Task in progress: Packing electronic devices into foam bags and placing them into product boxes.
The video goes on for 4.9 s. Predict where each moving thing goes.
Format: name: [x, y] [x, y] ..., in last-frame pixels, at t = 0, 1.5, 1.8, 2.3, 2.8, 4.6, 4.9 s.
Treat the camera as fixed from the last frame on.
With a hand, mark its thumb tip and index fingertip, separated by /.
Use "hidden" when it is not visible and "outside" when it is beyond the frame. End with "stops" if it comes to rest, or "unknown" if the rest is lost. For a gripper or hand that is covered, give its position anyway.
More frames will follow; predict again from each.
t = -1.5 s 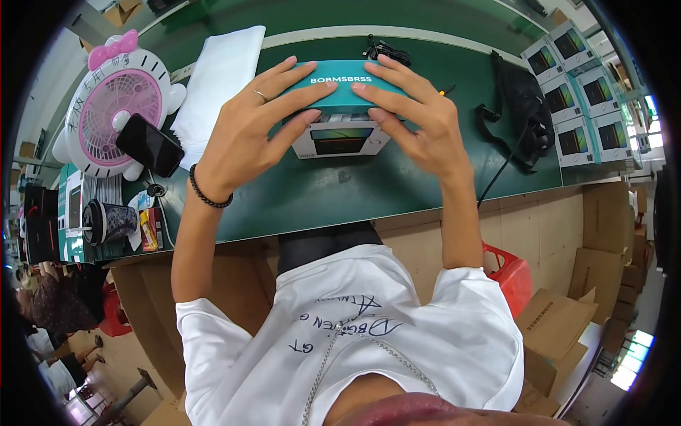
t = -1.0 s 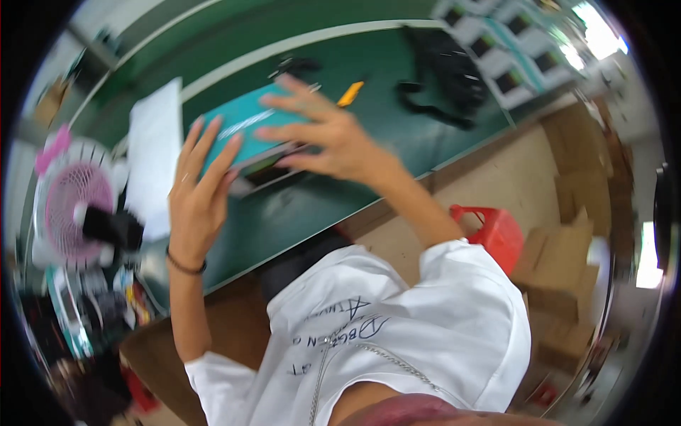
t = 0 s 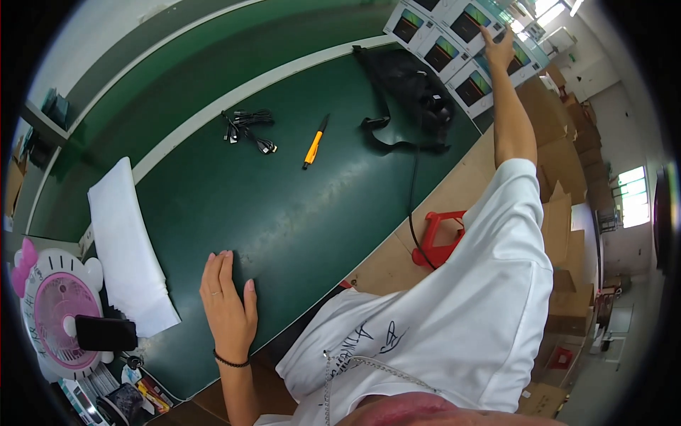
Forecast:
teal and white product box: [513, 55] hidden hidden [479, 94] stops
left hand: [247, 283]/[231, 256] [199, 197]/[194, 198] [200, 195]/[196, 197] [193, 198]/[188, 196] [192, 196]/[189, 195] [120, 200]/[174, 159] [121, 197]/[175, 157]
right hand: [478, 27]/[502, 22] [175, 169]/[181, 179] [177, 168]/[183, 176] [174, 171]/[179, 176] [170, 173]/[168, 171] [174, 204]/[155, 168] [175, 197]/[158, 164]

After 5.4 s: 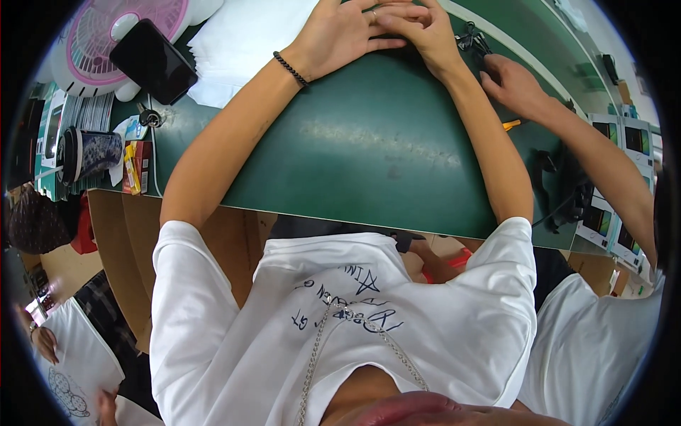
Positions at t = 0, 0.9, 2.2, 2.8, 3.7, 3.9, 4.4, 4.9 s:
bundled black cable: hidden [447, 19] [385, 1] [392, 2] outside [388, 1] [382, 1] [428, 8]
left hand: outside outside/[409, 7] outside [373, 6]/outside outside [372, 7]/outside [375, 9]/outside unknown
right hand: [380, 19]/outside [366, 31]/outside [391, 4]/outside outside/[390, 4] [390, 4]/outside outside [391, 1]/[389, 1] [396, 7]/[415, 14]

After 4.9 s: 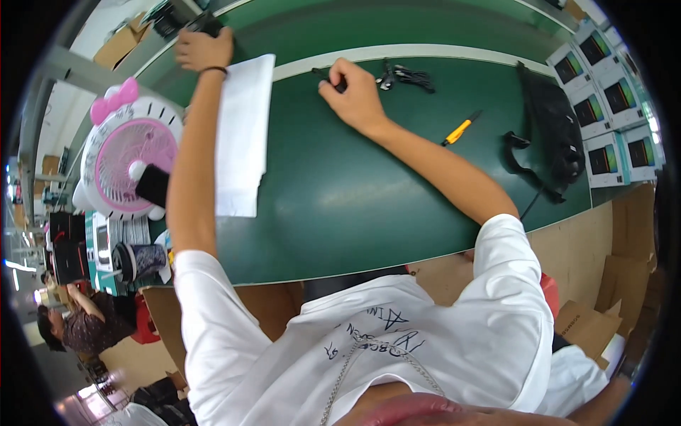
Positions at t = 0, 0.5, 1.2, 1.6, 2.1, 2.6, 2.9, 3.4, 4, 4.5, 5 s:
bundled black cable: [330, 79] [339, 62] [401, 71] [408, 89] [416, 111] stops
black and orange speaker: [204, 29] [227, 7] [333, 170] [343, 169] stops
white foam bag: [244, 133] [244, 133] [244, 133] [237, 124] [238, 126] [180, 159] [221, 233] [282, 268] [379, 250] [364, 285] [353, 310]
left hand: [223, 33]/[178, 39] [231, 16]/[189, 10] [291, 137]/[353, 96] [235, 134]/[227, 123] [226, 105]/[226, 97] [98, 111]/[99, 101] [134, 167]/[136, 142] [198, 201]/[197, 185] [360, 336]/[284, 318] [298, 279]/[285, 268] [312, 292]/[277, 257]
right hand: [316, 85]/[334, 82] [330, 68]/[338, 56] [399, 75]/[406, 61] [422, 94]/[425, 74] [413, 93]/[419, 78] [293, 249]/[327, 126] [285, 256]/[283, 176] [329, 255]/[316, 198] [374, 195]/[371, 157] [427, 203]/[445, 161] [367, 276]/[378, 270]

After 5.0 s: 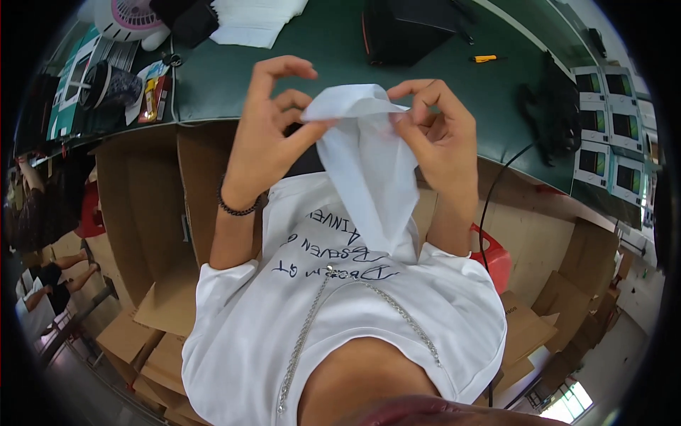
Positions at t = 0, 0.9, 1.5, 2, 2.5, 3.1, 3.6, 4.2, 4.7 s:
black and orange speaker: [406, 29] [406, 29] [406, 29] [403, 30] [414, 13] [394, 1] [396, 13] [405, 7] [406, 28]
white foam bag: [364, 160] [402, 157] [429, 16] [410, 18] [409, 33] [392, 10] [373, 16] [405, 1] [377, 29]
left hand: [328, 120]/[308, 67] [356, 76]/[356, 73] [341, 6]/[332, 2] [388, 72]/outside outside/[433, 3] [346, 54]/[354, 41] [313, 1]/outside [377, 25]/outside [441, 16]/outside
right hand: [395, 122]/[414, 113] [473, 176]/[451, 155] [434, 11]/outside [401, 67]/[400, 23] [430, 20]/[425, 1] [470, 29]/outside [511, 19]/outside [411, 23]/outside [453, 2]/outside

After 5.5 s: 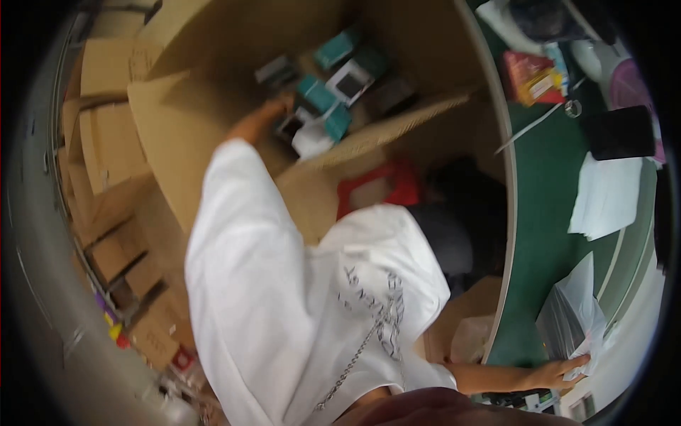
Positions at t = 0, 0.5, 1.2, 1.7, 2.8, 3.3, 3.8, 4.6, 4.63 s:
black and orange speaker: [566, 323] [560, 308] [569, 314] [553, 409] [569, 323] [566, 331] [564, 338] hidden hidden
white foam bag: [569, 316] [567, 308] [575, 328] outside [574, 350] [573, 349] [575, 363] [569, 360] [569, 359]
teal and white product box: [309, 133] [325, 145] [539, 268] [552, 305] [550, 325] [558, 317] [562, 304] stops
left hand: [297, 116]/[302, 115] [324, 150]/[327, 136] unknown
right hand: [588, 352]/[590, 349] [581, 342]/[584, 337] [569, 363]/[573, 355] outside [566, 347]/[577, 349] [562, 345]/[585, 329] [555, 359]/[577, 351] [568, 338]/[582, 333] [569, 338]/[582, 334]

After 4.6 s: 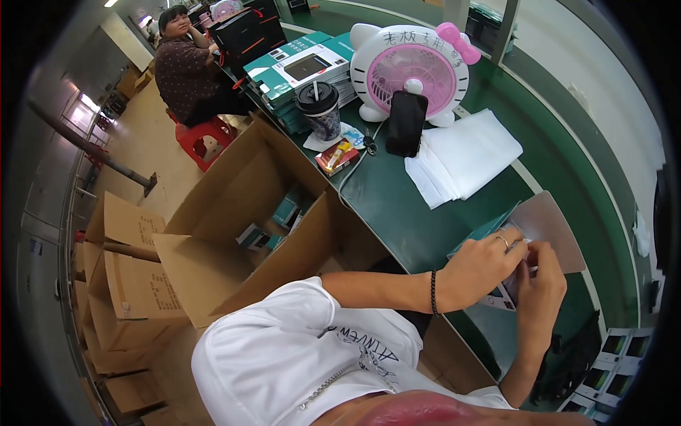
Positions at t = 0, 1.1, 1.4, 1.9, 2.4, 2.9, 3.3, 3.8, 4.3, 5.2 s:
bundled black cable: hidden [551, 276] [543, 270] [600, 264] [505, 233] hidden hidden hidden hidden hidden
white foam bag: [519, 272] [516, 256] [521, 269] [514, 262] [490, 246] [490, 246] [490, 246] [490, 246] [490, 246] hidden
left hand: [504, 260]/[519, 245] [497, 301]/[517, 245] [499, 306]/[518, 259] [500, 307]/[524, 267] [506, 308]/[523, 272] [507, 308]/[509, 279] [511, 309]/[512, 287] [511, 266]/[519, 262] [490, 218]/[502, 179] [485, 265]/[509, 264]
right hand: [524, 267]/[529, 252] [611, 251]/[611, 251] [544, 272]/[552, 267] [593, 281]/[605, 266] [515, 232]/[515, 223] [511, 238]/[509, 226] [511, 247]/[507, 234] [580, 300]/[594, 284] [522, 285]/[552, 264] [513, 296]/[520, 276]

